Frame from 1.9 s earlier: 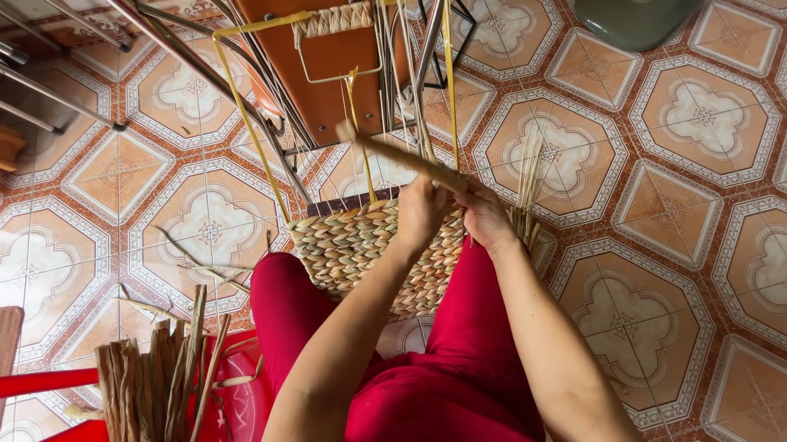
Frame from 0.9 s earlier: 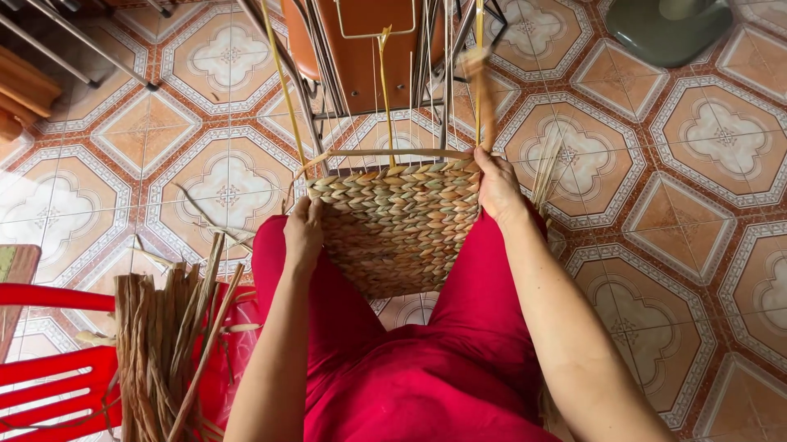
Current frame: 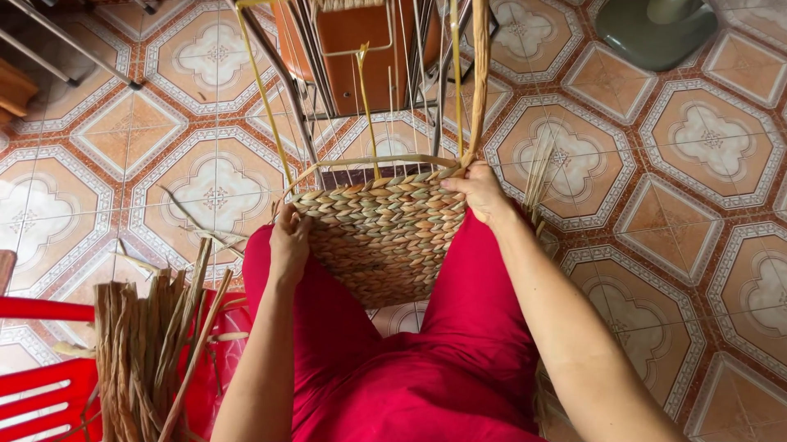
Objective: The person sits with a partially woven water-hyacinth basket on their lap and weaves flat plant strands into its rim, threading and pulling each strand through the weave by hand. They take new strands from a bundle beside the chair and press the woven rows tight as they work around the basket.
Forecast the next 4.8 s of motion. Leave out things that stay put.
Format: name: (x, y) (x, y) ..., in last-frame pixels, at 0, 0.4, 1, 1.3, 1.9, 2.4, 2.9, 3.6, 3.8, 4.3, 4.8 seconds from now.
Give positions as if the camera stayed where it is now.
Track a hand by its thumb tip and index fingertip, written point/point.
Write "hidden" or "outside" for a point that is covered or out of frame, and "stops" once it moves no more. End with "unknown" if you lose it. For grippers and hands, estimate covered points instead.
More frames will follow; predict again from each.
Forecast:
thick brown water-hyacinth strand: (480, 80) (478, 96) (468, 109) (441, 84) (447, 76) (441, 79) (440, 68) (463, 80) (493, 63) (365, 181) (418, 178)
thin tan water-hyacinth strand: (369, 160) (375, 149) (370, 150) (363, 150) (372, 153) (369, 155) (359, 178) (432, 221) (398, 260) (391, 251) (396, 190)
left hand: (309, 218)/(309, 206) (312, 203)/(308, 186) (309, 202)/(306, 185) (311, 216)/(303, 201) (315, 219)/(313, 207) (336, 227)/(330, 221) (419, 180)/(425, 171) (445, 151)/(443, 164) (462, 164)/(455, 157) (401, 177)/(408, 164) (424, 178)/(420, 175)
right hand: (444, 182)/(447, 172) (452, 181)/(459, 166) (447, 176)/(458, 156) (440, 178)/(448, 164) (439, 182)/(448, 171) (467, 173)/(469, 167) (460, 162)/(465, 153) (463, 154)/(460, 153) (465, 150)/(463, 149) (453, 159)/(449, 155) (464, 150)/(458, 148)

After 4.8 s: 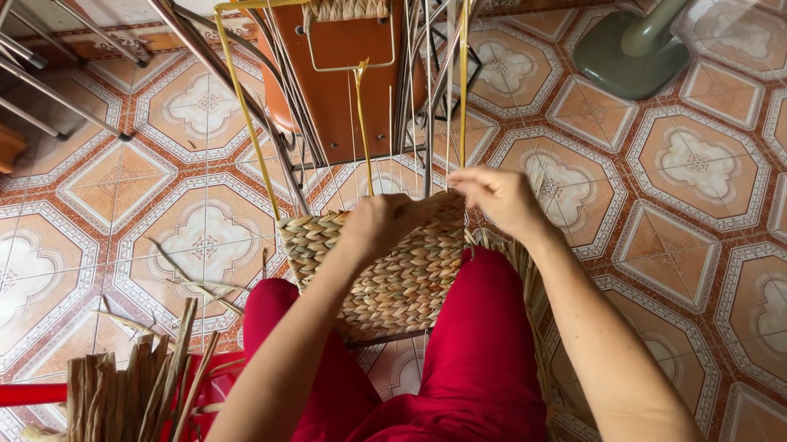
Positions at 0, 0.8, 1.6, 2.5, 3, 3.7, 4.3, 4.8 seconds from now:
thick brown water-hyacinth strand: (412, 214) hidden (420, 213) (415, 179) (430, 159) (451, 129) (337, 219) (338, 227)
thin tan water-hyacinth strand: (387, 229) (390, 110) (334, 243) hidden hidden (296, 299) (296, 299) hidden
left hand: (418, 214)/(414, 211) (438, 181)/(433, 183) (424, 237)/(412, 191) (375, 185)/(401, 156) (403, 202)/(400, 198) (422, 183)/(422, 175) (376, 221)/(385, 196) (411, 233)/(391, 210)
right hand: (460, 182)/(453, 179) (447, 186)/(442, 184) (437, 183)/(438, 180) (431, 191)/(432, 192) (433, 191)/(428, 192) (440, 179)/(434, 178) (424, 194)/(424, 188) (425, 184)/(424, 179)

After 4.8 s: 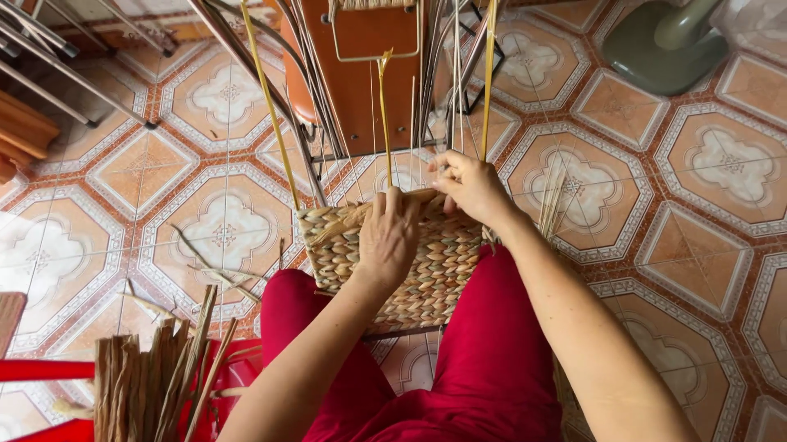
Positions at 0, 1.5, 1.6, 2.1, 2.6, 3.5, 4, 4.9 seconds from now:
thick brown water-hyacinth strand: (350, 217) (397, 220) (390, 220) (371, 232) (371, 232) (375, 231) (378, 223) (383, 208)
thin tan water-hyacinth strand: hidden (298, 268) (287, 254) (338, 210) stops
long pale water-hyacinth strand: hidden hidden hidden (202, 295) (171, 288) (241, 301) (353, 249) (394, 240)
left hand: (424, 225)/(404, 202) (392, 218)/(372, 207) (380, 220)/(364, 210) (213, 298)/(193, 291) (184, 286)/(173, 287) (376, 209)/(380, 191) (371, 264)/(389, 263) (394, 251)/(389, 269)
right hand: (440, 176)/(439, 172) (423, 187)/(425, 184) (423, 183)/(426, 182) (424, 184)/(428, 184) (421, 185)/(426, 186) (436, 201)/(438, 193) (445, 212)/(426, 200) (444, 239)/(447, 257)

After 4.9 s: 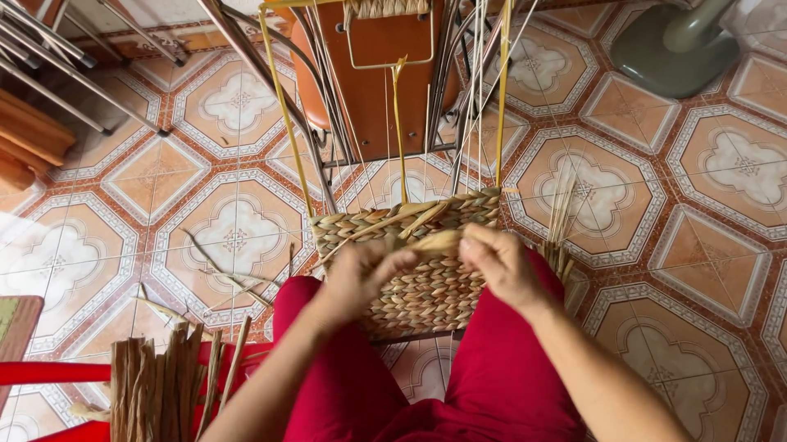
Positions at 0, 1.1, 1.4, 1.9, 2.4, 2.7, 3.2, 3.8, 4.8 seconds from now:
long pale water-hyacinth strand: (412, 248) (408, 258) (410, 250) (369, 235) (349, 212) (298, 274) (319, 252) (321, 270) (321, 266)
left hand: (413, 259)/(407, 277) (403, 268)/(407, 274) (415, 236)/(406, 247) (323, 187)/(323, 209) (278, 184)/(275, 164) (404, 268)/(382, 263) (375, 254)/(366, 246) (428, 228)/(414, 215) (433, 214)/(431, 199)
right hand: (462, 247)/(465, 266) (466, 209)/(452, 200) (441, 254)/(441, 260) (423, 263)/(428, 282) (414, 271)/(417, 285) (422, 266)/(436, 263) (456, 245)/(447, 248) (445, 200)/(444, 181) (448, 215)/(456, 213)

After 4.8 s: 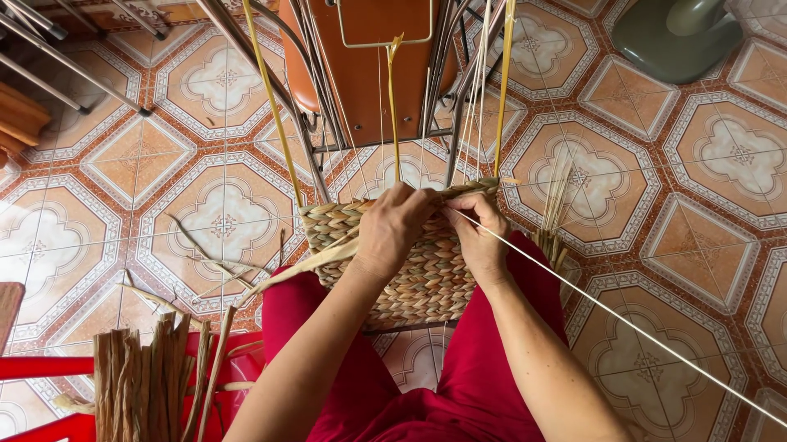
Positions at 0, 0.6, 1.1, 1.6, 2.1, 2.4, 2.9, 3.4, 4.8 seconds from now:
thick brown water-hyacinth strand: hidden hidden (424, 205) (378, 160) (358, 188) (348, 203) (350, 204) (338, 208) (393, 244)
long pale water-hyacinth strand: (314, 260) (307, 245) (308, 253) (288, 271) (416, 168) (393, 234) (327, 274) (305, 277) (337, 95)
left hand: (429, 207)/(428, 191) (432, 196)/(420, 193) (414, 219)/(420, 189) (405, 182)/(393, 184) (419, 197)/(422, 191) (391, 207)/(379, 192) (397, 218)/(395, 203) (399, 207)/(393, 197) (392, 161)/(400, 148)
right hand: (445, 207)/(453, 206) (443, 211)/(449, 208) (435, 173)/(438, 171) (423, 186)/(426, 184) (433, 179)/(429, 176) (424, 191)/(415, 187) (428, 179)/(427, 179) (427, 181)/(419, 173) (408, 175)/(409, 175)

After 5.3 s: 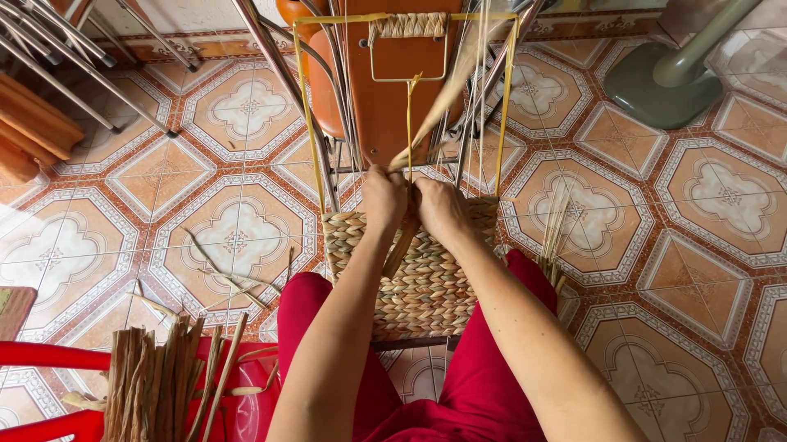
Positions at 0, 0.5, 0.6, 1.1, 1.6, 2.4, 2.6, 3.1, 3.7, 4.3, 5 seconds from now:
thick brown water-hyacinth strand: (400, 248) (400, 248) (400, 248) (400, 248) (400, 248) (400, 248) (400, 248) (395, 229) (390, 207) (379, 206) (381, 228)
long pale water-hyacinth strand: (443, 98) (477, 133) (475, 134) (382, 147) (279, 284) (255, 320) (264, 302) (274, 284) (247, 296) (251, 298) (252, 309)
left hand: (390, 174)/(393, 176) (384, 202)/(394, 197) (372, 217)/(382, 214) (355, 241)/(356, 238) (256, 279)/(282, 268) (376, 230)/(373, 233) (379, 220)/(369, 221) (405, 245)/(391, 208) (364, 203)/(376, 205) (404, 221)/(397, 222) (367, 232)/(352, 227)
right hand: (430, 194)/(422, 193) (439, 197)/(436, 187) (471, 198)/(473, 188) (487, 205)/(486, 196) (486, 204)/(486, 202) (486, 208)/(484, 205) (484, 206)/(481, 201) (434, 183)/(429, 178) (402, 212)/(402, 205) (409, 205)/(403, 203) (401, 221)/(399, 213)

